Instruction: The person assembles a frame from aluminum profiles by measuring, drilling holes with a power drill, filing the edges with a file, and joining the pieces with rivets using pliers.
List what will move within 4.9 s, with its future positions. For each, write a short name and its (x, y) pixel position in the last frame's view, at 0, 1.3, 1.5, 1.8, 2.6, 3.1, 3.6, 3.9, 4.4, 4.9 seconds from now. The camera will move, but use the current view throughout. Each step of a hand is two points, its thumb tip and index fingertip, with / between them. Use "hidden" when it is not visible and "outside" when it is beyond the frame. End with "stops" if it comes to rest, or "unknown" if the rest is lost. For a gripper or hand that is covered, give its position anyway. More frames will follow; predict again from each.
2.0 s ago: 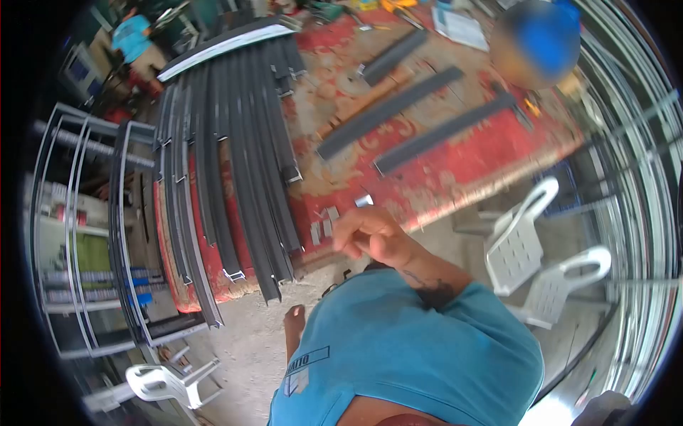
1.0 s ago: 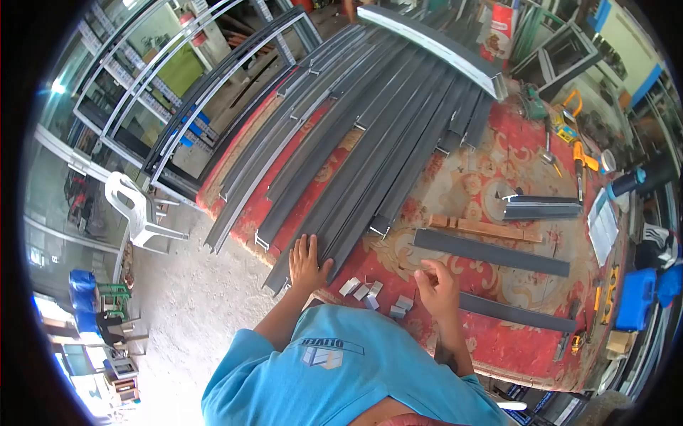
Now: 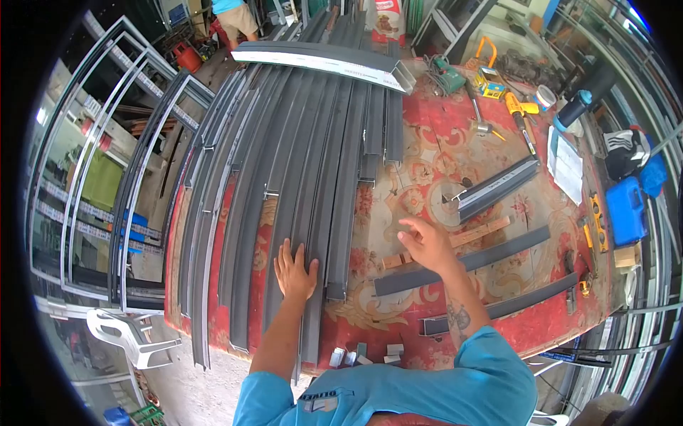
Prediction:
pair of gray rectangular aluminum tubes: (326, 61) (317, 64) (300, 93) (257, 126) (251, 139) stops
pair of longer mitered gray aluminum profiles: (394, 112) (394, 112) (394, 112) (394, 112) (394, 112) (392, 100) (393, 99) (400, 97) (408, 101) (407, 98)
pair of shorter mitered gray aluminum profiles: (375, 119) (375, 119) (375, 119) (375, 119) (375, 119) (375, 119) (375, 119) (388, 99) (396, 100) (397, 100)
right hand: (402, 235)/(403, 222) (364, 97)/(374, 83) (319, 148)/(332, 131) (257, 208)/(269, 196) (282, 212)/(286, 207) (387, 160)/(408, 140) (382, 157)/(402, 137) (400, 155)/(416, 138) (417, 156)/(435, 142) (417, 153)/(433, 140)

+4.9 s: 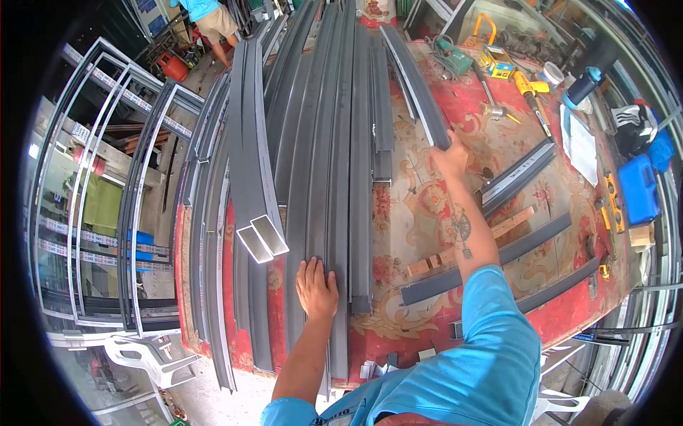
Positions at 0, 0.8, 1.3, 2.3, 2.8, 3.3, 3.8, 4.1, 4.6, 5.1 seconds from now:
pair of longer mitered gray aluminum profiles: (416, 85) (399, 64) (411, 78) outside outside hidden hidden hidden hidden hidden
pair of shorter mitered gray aluminum profiles: (406, 88) (400, 96) (400, 98) outside hidden hidden hidden hidden hidden hidden
left hand: (330, 274)/(319, 262) (328, 273)/(317, 261) (330, 274)/(319, 260) (432, 399)/(443, 378) outside unknown
right hand: (434, 146)/(450, 130) (406, 111)/(429, 91) (412, 120)/(417, 117) outside outside outside outside outside unknown

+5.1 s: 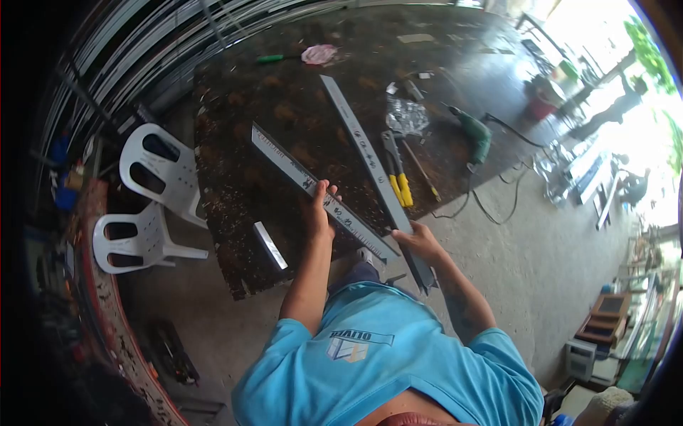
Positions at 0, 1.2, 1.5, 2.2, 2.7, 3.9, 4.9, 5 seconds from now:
pair of longer mitered gray aluminum profiles: (376, 173) (330, 126) (330, 135) (329, 142) (308, 89) (376, 112) (387, 118) (393, 107)
pair of shorter mitered gray aluminum profiles: (323, 196) (313, 153) (319, 154) (322, 157) (302, 109) (357, 113) (375, 106) (387, 92)
left hand: (321, 183)/(316, 181) (300, 142)/(306, 139) (307, 149)/(314, 147) (294, 153)/(308, 144) (304, 88)/(297, 90) (360, 100)/(367, 110) (367, 113)/(367, 107) (372, 107)/(368, 97)
right hand: (392, 232)/(399, 228) (406, 177)/(403, 155) (406, 177)/(403, 156) (402, 180)/(399, 157) (361, 164)/(374, 140) (342, 154)/(349, 135) (361, 138)/(356, 133) (388, 123)/(368, 118)

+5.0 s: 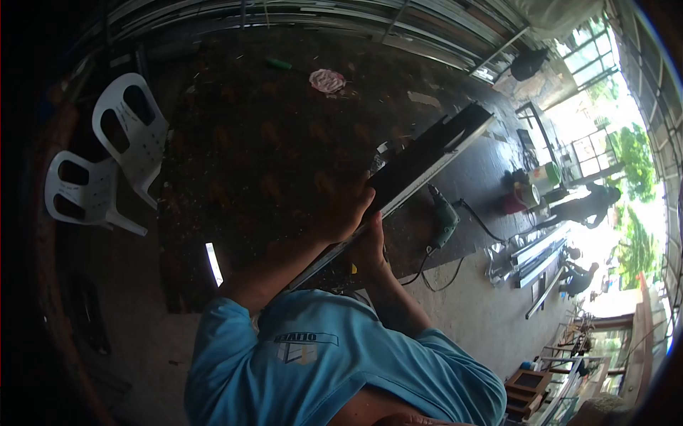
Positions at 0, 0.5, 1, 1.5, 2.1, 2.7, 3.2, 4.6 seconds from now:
pair of longer mitered gray aluminum profiles: (390, 197) (488, 211) (468, 215) (411, 214) (401, 218) (395, 208) (321, 200) (292, 187)
pair of shorter mitered gray aluminum profiles: (390, 179) (476, 225) (464, 230) (418, 225) (411, 234) (403, 221) (343, 174) (340, 175)
left hand: (370, 192)/(368, 174) (396, 273)/(401, 227) (370, 256)/(378, 220) (346, 254)/(346, 225) (360, 249)/(346, 228) (348, 274)/(334, 229) (319, 234)/(315, 209) (296, 221)/(291, 202)
right hand: (379, 214)/(359, 194) (482, 244)/(473, 183) (476, 242)/(460, 192) (441, 228)/(414, 211) (422, 231)/(404, 219) (406, 219)/(403, 214) (327, 180)/(352, 177) (298, 229)/(298, 222)

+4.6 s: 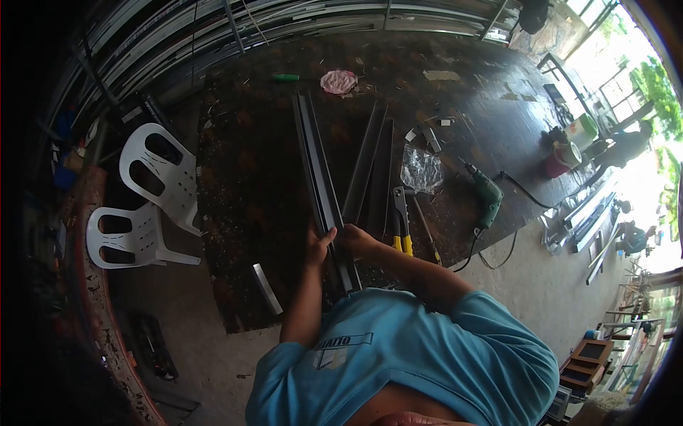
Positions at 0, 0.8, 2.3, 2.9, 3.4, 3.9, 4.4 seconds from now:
pair of longer mitered gray aluminum profiles: (324, 197) (312, 215) (326, 225) (338, 243) stops
green corded power drill: (487, 193) (487, 193) (500, 260) (381, 310) (362, 304) (348, 289) (356, 294)
left hand: (334, 229)/(326, 211) (320, 250)/(310, 236) (342, 250)/(329, 232) (352, 249)/(330, 235) stops
right hand: (338, 236)/(338, 228) (334, 260)/(327, 241) (496, 294)/(497, 267) (407, 336)/(399, 301) (390, 327)/(378, 294) (390, 326)/(370, 290) (397, 330)/(375, 293)

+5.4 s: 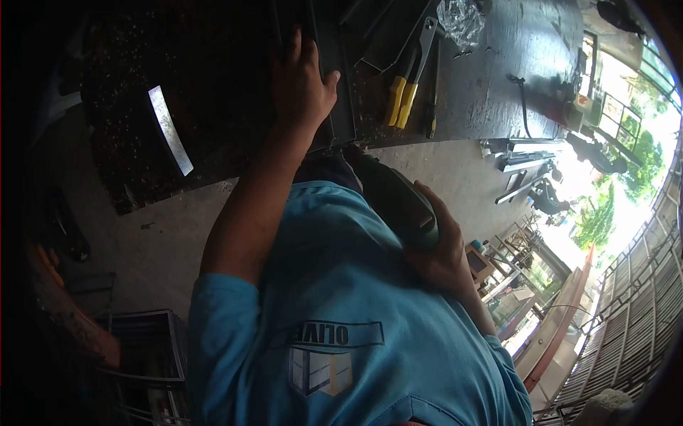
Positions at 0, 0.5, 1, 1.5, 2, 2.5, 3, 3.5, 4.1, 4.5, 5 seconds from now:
green corded power drill: (397, 200) (398, 197) (376, 199) (374, 200) (419, 132) (391, 204) (366, 208) (350, 202) (345, 215) (336, 206) (395, 185)
left hand: (335, 71)/(311, 38) (352, 84)/(340, 24) (347, 76)/(332, 25) (347, 73)/(333, 23) (346, 73)/(331, 22) (348, 72)/(333, 24) (346, 65)/(332, 23) (345, 66)/(331, 24) (344, 65)/(329, 23) (344, 62)/(329, 20) (346, 67)/(332, 23)
right hand: (410, 249)/(417, 184) (414, 240)/(419, 181) (406, 243)/(385, 181) (408, 231)/(374, 182) (447, 187)/(430, 136) (407, 242)/(421, 190) (382, 251)/(387, 186) (386, 249)/(358, 180) (380, 253)/(344, 195) (379, 229)/(335, 174) (398, 234)/(394, 189)

